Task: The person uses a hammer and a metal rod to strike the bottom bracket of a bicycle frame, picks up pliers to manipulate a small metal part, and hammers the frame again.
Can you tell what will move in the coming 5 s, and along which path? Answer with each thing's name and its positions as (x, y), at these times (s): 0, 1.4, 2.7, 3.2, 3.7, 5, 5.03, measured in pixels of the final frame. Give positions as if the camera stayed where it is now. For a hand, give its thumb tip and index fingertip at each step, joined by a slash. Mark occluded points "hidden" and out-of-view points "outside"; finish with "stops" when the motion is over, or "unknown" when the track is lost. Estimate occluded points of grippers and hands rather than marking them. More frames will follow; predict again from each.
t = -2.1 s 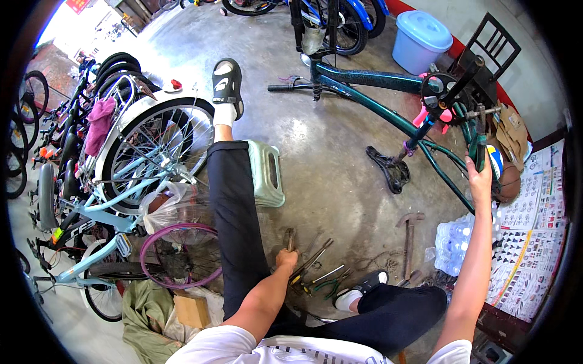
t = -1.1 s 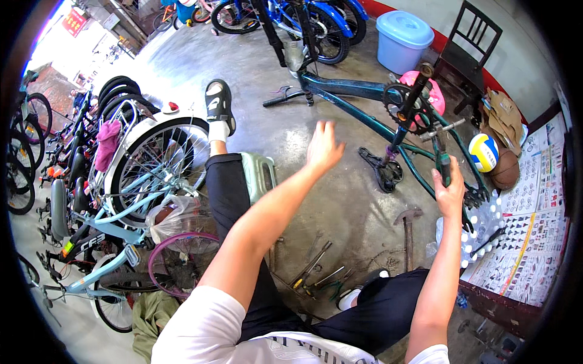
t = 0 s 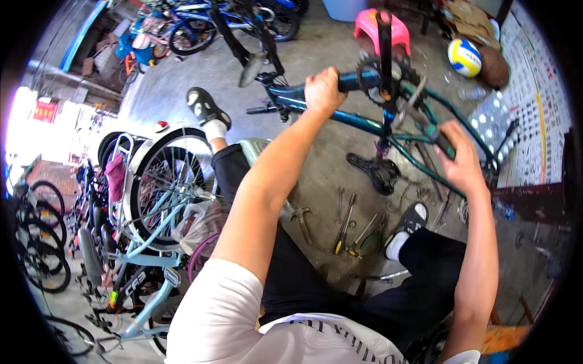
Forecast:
teal bicycle frame: (351, 96) (363, 124) (373, 98) (373, 89) (359, 84) (377, 89) (367, 89)
green-handled pliers with metal cross rod: (428, 127) (401, 196) (408, 146) (390, 141) (362, 139) (403, 140) (403, 141)
left hand: (344, 92)/(335, 77) (189, 54)/(191, 56) (200, 36)/(196, 39) (211, 20)/(211, 25) (207, 20)/(208, 26) (238, 50)/(222, 57) (250, 63)/(234, 69)
right hand: (439, 151)/(440, 133) (431, 194)/(423, 172) (447, 159)/(437, 135) (441, 162)/(431, 135) (426, 164)/(417, 131) (447, 150)/(434, 129) (447, 149)/(433, 129)

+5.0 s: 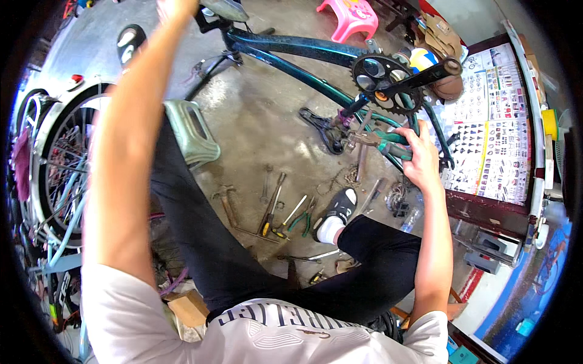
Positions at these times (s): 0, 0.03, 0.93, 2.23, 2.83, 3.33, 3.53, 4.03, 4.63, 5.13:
teal bicycle frame: (342, 71) (341, 71) (348, 72) (348, 72) (348, 72) (348, 72) (347, 73) (342, 73) (358, 82) (373, 93)
green-handled pliers with metal cross rod: (381, 141) (380, 141) (316, 195) (285, 198) (291, 202) (286, 203) stops
left hand: outside (201, 7)/(178, 11) (259, 180)/(255, 174) (277, 185)/(275, 180) (274, 177)/(270, 168) (274, 173)/(271, 165) (272, 172)/(269, 163) (270, 171)/(267, 163) (263, 161)/(258, 155) (237, 183)/(227, 185)
right hand: (406, 152)/(401, 132) (406, 152)/(400, 131) (314, 210)/(315, 210) (285, 215)/(293, 212) (292, 204)/(290, 211) (435, 87)/(429, 90) (426, 57)/(425, 68) (430, 63)/(425, 66) (444, 126)/(448, 111) (425, 125)/(428, 115)

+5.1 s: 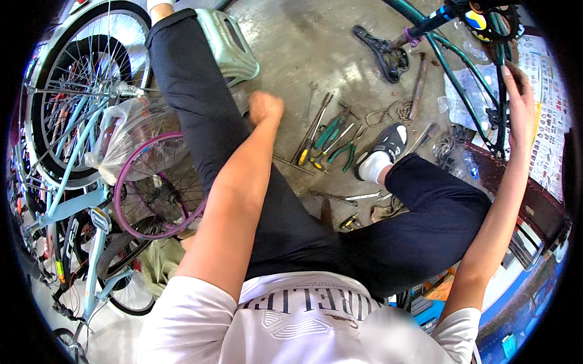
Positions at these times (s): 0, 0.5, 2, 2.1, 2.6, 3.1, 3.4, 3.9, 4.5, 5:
teal bicycle frame: (451, 18) outside outside outside outside outside outside outside outside outside
left hand: (276, 102)/(262, 103) (263, 127)/(258, 132) unknown
right hand: (505, 70)/(505, 62) (486, 71)/(491, 74) (480, 69)/(483, 79) (480, 70)/(483, 79) (480, 65)/(484, 77) (480, 68)/(483, 77) (480, 66)/(481, 73) (480, 66)/(482, 75) (480, 66)/(482, 76) (476, 70)/(478, 76)

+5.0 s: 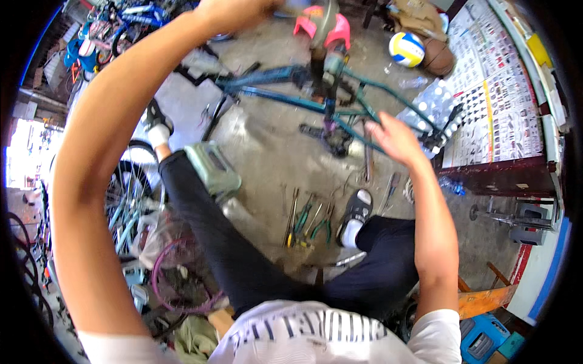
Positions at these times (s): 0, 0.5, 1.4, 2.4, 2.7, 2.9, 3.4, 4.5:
teal bicycle frame: (299, 86) (295, 87) (286, 83) (289, 82) (283, 85) stops
claw hammer with wooden handle: (310, 13) (298, 47) (312, 46) (276, 3) (308, 42) (306, 46) (290, 14) (300, 17)
left hand: (266, 14)/(259, 9) (255, 23)/(261, 13) (277, 47)/(274, 39) (247, 16)/(242, 6) (275, 47)/(270, 40) (276, 50)/(269, 44) (260, 28)/(257, 23) (262, 7)/(257, 7)
right hand: (369, 127)/(379, 127) (368, 125)/(380, 124) (369, 103)/(382, 91) (360, 110)/(375, 110) (368, 88)/(380, 72) (327, 69)/(346, 37) (316, 51)/(318, 37) (320, 56)/(326, 42)

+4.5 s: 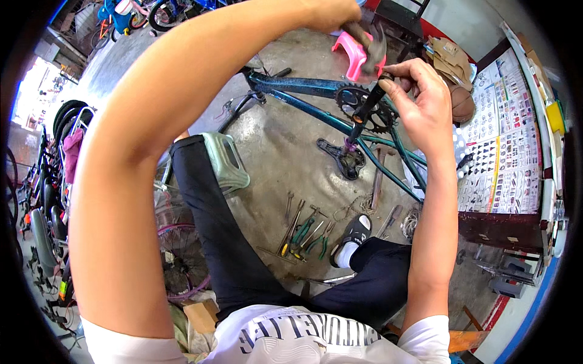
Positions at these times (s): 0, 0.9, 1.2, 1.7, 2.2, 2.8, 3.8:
teal bicycle frame: (332, 100) (316, 99) (321, 100) (317, 98) (335, 100) (326, 99) (315, 95)
claw hammer with wooden handle: (364, 41) outside (354, 3) outside (373, 75) (362, 18) (368, 4)
left hand: (333, 20)/(328, 18) outside outside (323, 4)/(319, 2) (342, 45)/(341, 40) (326, 8)/(320, 8) (329, 6)/(328, 1)
right hand: (384, 87)/(392, 76) (374, 87)/(385, 77) (375, 82)/(379, 72) (376, 85)/(379, 75) (382, 86)/(389, 78) (383, 85)/(391, 75) (380, 61)/(397, 36)

